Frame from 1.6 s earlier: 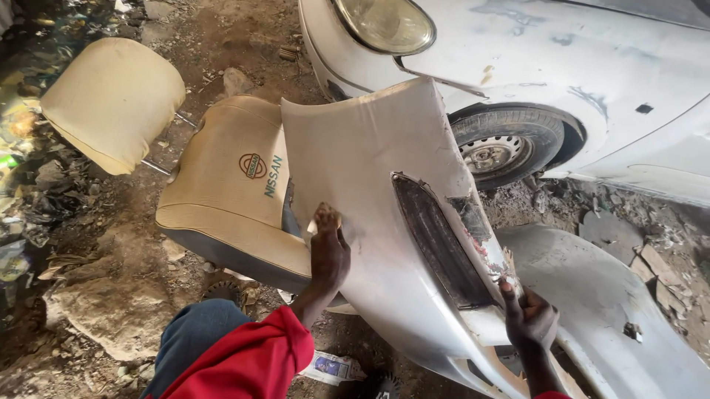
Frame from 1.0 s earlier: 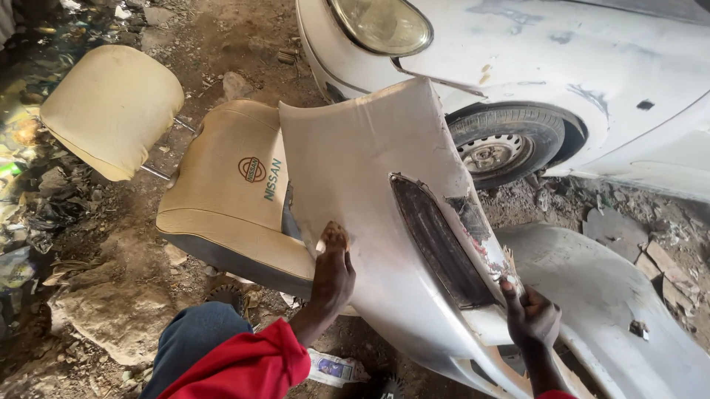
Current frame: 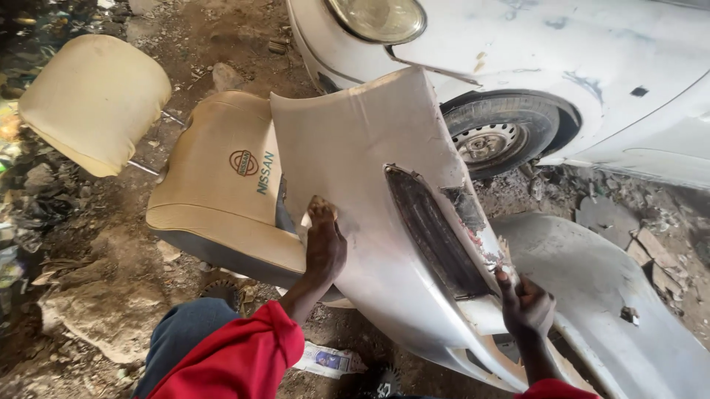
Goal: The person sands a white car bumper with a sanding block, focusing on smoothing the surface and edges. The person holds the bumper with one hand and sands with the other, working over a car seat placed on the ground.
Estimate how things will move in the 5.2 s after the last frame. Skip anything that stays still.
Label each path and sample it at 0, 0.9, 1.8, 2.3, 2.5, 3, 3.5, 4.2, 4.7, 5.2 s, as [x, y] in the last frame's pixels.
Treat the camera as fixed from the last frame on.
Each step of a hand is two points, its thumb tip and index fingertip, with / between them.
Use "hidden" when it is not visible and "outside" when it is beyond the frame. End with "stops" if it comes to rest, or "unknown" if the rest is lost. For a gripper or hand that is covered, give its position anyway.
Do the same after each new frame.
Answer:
brown sandpaper piece: [319, 209] [326, 205] [329, 199] [331, 210] [338, 213] [335, 215] [337, 210] [332, 207] [332, 210] [332, 214]
left hand: [335, 222]/[331, 206] [342, 226]/[336, 205] [342, 223]/[338, 196] [342, 231]/[339, 202] [351, 238]/[350, 213] [350, 237]/[346, 213] [349, 238]/[346, 210] [345, 228]/[341, 203] [335, 246]/[340, 214] [336, 249]/[338, 217]

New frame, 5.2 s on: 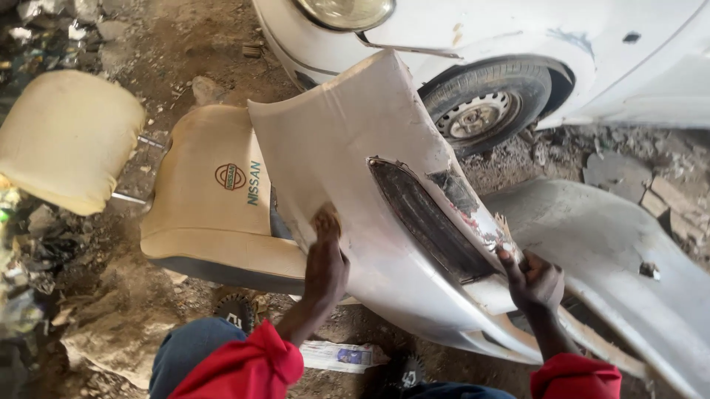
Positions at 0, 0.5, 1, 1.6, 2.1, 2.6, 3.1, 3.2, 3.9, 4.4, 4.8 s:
brown sandpaper piece: [326, 217] [337, 232] [346, 233] [331, 202] [317, 207] [310, 219] [309, 218] [316, 232] stops
left hand: [335, 251]/[332, 219] [342, 269]/[343, 230] [349, 277]/[352, 229] [339, 246]/[339, 205] [331, 247]/[325, 207] [316, 250]/[313, 214] [321, 252]/[316, 216] [327, 267]/[322, 229] [328, 261]/[318, 225] [324, 265]/[315, 227] [318, 256]/[312, 222]

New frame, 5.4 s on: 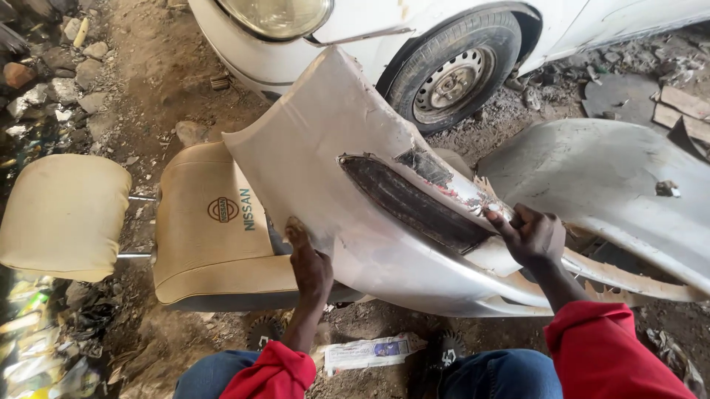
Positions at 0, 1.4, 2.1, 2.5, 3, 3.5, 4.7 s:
brown sandpaper piece: [295, 228] [317, 244] [313, 243] [303, 231] [314, 228] [322, 234] [307, 205]
left hand: [314, 255]/[301, 226] [332, 270]/[321, 242] [323, 269]/[315, 237] [315, 260]/[303, 226] [327, 261]/[317, 225] [336, 272]/[328, 230] [324, 241]/[314, 201]

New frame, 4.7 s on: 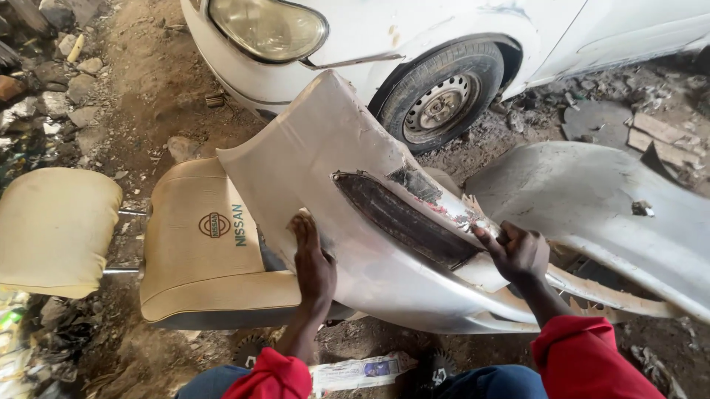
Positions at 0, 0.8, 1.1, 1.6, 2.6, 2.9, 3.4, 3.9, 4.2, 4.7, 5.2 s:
brown sandpaper piece: [301, 221] [333, 244] [311, 219] [324, 215] [345, 229] [344, 227] [316, 231] [353, 223] [354, 223] [351, 227] [350, 211]
left hand: [317, 256]/[307, 217] [345, 286]/[338, 238] [334, 259]/[325, 219] [338, 255]/[334, 212] [352, 268]/[357, 223] [347, 261]/[352, 221] [317, 224]/[324, 219] [355, 239]/[354, 221] [355, 254]/[357, 218] [353, 244]/[357, 219] [346, 237]/[350, 207]

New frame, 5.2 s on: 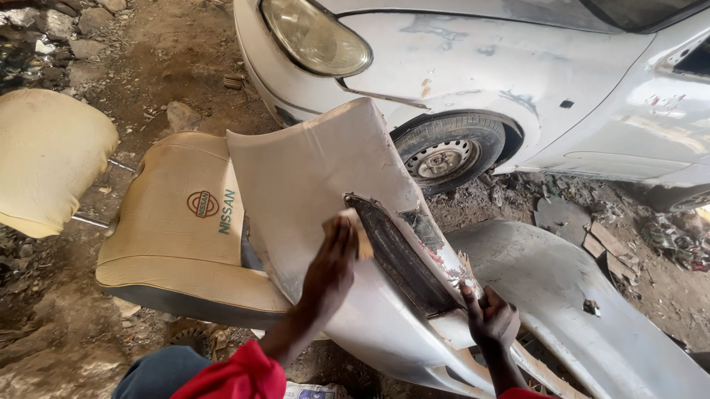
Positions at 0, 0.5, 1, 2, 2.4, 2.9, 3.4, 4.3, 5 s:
brown sandpaper piece: [352, 232] [352, 231] [342, 218] [347, 243] [349, 258] [353, 268] [356, 257] [350, 249] [344, 221]
left hand: [339, 256]/[354, 229] [343, 262]/[356, 227] [336, 247]/[345, 215] [334, 267]/[353, 240] [348, 276]/[361, 251] [335, 281]/[362, 258] [339, 279]/[361, 245] [342, 273]/[354, 236] [341, 249]/[350, 214]

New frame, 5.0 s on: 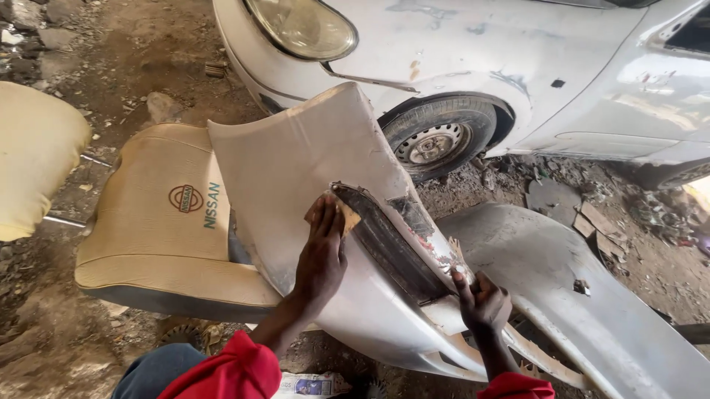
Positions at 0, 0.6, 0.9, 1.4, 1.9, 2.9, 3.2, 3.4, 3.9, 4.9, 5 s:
brown sandpaper piece: [335, 213] [334, 231] [324, 208] [332, 207] [343, 223] [327, 200] [342, 235] [331, 203] [329, 202] [336, 211] [334, 213]
left hand: [334, 241]/[341, 205] [338, 251]/[338, 218] [332, 231]/[332, 202] [335, 233]/[336, 199] [337, 249]/[349, 214] [335, 222]/[332, 192] [339, 253]/[343, 218] [335, 228]/[337, 194] [334, 223]/[335, 193] [331, 237]/[338, 205] [332, 237]/[335, 204]

